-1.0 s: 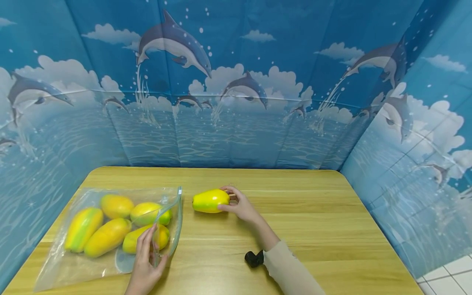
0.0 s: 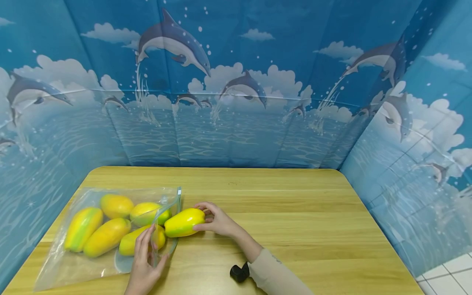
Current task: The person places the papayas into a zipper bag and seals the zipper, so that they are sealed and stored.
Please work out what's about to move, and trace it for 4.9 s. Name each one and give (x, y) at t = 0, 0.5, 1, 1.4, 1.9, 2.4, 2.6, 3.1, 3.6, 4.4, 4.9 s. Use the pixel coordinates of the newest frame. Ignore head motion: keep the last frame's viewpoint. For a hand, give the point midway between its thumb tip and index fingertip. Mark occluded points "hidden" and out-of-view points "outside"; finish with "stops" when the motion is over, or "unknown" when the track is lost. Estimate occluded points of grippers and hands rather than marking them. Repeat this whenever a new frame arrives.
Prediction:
yellow papaya: (185, 222) (178, 228) (172, 233) (169, 235) (168, 235) (164, 232) (161, 231) (156, 230) (151, 230) stops
right hand: (200, 217) (192, 222) (184, 227) (180, 229) (174, 231) (173, 226) (173, 226) (171, 224) (169, 225) (173, 223) (170, 226)

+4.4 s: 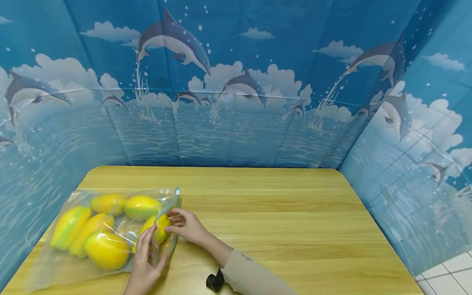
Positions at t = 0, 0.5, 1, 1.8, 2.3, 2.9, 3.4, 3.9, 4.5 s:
left hand: (169, 241) (168, 241) (168, 241) (168, 240) (169, 240) (170, 232) (158, 191) (172, 184) (181, 187)
right hand: (173, 221) (170, 224) (175, 219) (184, 191) stops

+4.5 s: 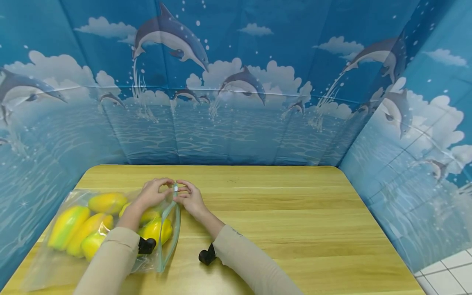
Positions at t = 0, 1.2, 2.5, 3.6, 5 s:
left hand: (180, 186) (177, 184) (177, 182) (177, 181) (175, 175)
right hand: (182, 189) (181, 196) (179, 222) (178, 238) (184, 260)

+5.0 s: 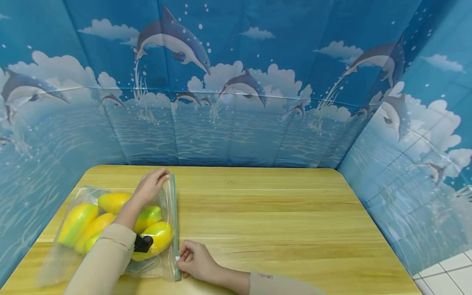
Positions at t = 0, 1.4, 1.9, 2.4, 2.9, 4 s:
left hand: (176, 177) (173, 174) (174, 174) (159, 171) (97, 195) (82, 219)
right hand: (185, 262) (185, 242) (166, 229) stops

